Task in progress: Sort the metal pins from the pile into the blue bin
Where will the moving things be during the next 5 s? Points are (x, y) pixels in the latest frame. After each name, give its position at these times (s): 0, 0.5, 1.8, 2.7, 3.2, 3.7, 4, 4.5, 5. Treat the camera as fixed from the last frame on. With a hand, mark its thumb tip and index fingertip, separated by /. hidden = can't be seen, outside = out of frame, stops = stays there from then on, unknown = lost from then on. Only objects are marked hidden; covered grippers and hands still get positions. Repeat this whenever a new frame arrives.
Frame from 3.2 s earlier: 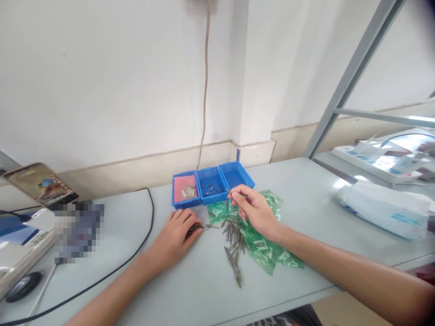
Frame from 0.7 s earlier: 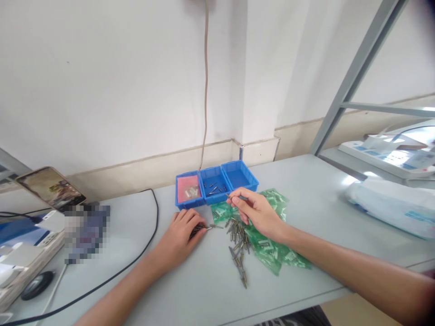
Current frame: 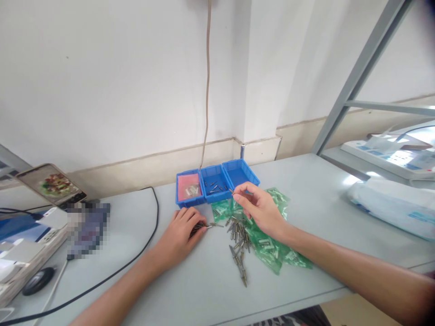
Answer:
small metal pin: (233, 192) (229, 196) (228, 199) (228, 203) (229, 202) (230, 199) (232, 197) (230, 199) (229, 199)
right hand: (234, 194)/(236, 198) (232, 200)/(235, 200) stops

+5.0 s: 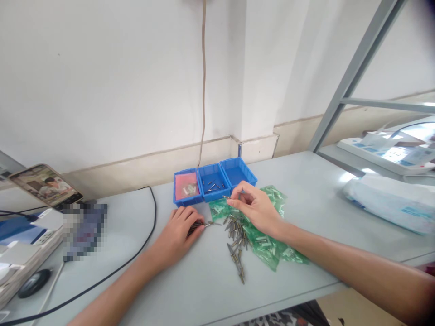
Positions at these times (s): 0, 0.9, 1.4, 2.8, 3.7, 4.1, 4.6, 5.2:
small metal pin: (226, 197) (224, 199) (226, 194) (225, 194) (226, 199) (231, 190) (234, 189) (233, 186)
right hand: (228, 200)/(235, 203) (228, 200)/(228, 209) (228, 198)/(231, 200) (230, 193)/(230, 195) (227, 200)/(231, 202) (232, 190)/(234, 196) (235, 184)/(238, 199) (235, 184)/(237, 196)

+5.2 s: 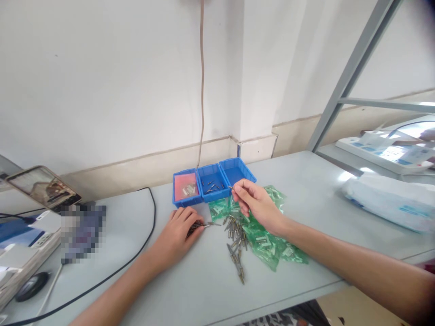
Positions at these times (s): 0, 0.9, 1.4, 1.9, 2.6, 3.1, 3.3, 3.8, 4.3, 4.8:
right hand: (234, 184)/(237, 196) (234, 186)/(237, 190) (232, 194)/(236, 196) (230, 196)/(236, 198) (230, 196)/(237, 200) (230, 194)/(238, 196) (231, 191)/(236, 194) (236, 187)/(237, 195) (234, 192)/(240, 198) (230, 192)/(240, 197)

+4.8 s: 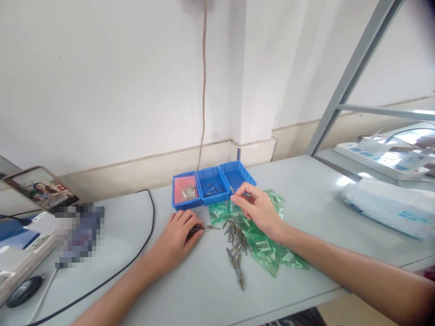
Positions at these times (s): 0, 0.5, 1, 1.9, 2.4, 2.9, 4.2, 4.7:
small metal pin: (232, 190) (233, 188) (232, 188) (232, 189) (231, 189) (230, 191) (223, 203) (228, 197)
right hand: (230, 196)/(241, 201) (232, 192)/(234, 199) (232, 192)/(232, 199) (232, 192)/(232, 200) (233, 193)/(232, 200) (232, 194)/(229, 199) (226, 208)/(229, 207) (231, 197)/(229, 203)

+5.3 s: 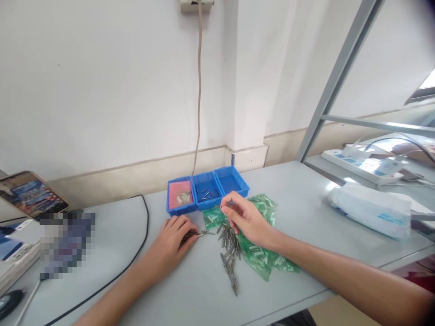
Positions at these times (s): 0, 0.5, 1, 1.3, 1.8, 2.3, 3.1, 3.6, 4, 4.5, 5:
small metal pin: (211, 234) (211, 234) (211, 234) (211, 234) (211, 234) (211, 234) (208, 227) (212, 214) (217, 207) (220, 191) (212, 193)
right hand: (222, 206)/(224, 210) (221, 205)/(222, 211) (223, 202)/(223, 207) (222, 210)/(222, 211) (225, 204)/(216, 195) (213, 220)/(214, 219) (209, 228)/(210, 229) (216, 217)/(217, 216) (217, 207)/(219, 208) (221, 192)/(219, 191) (218, 195)/(212, 194)

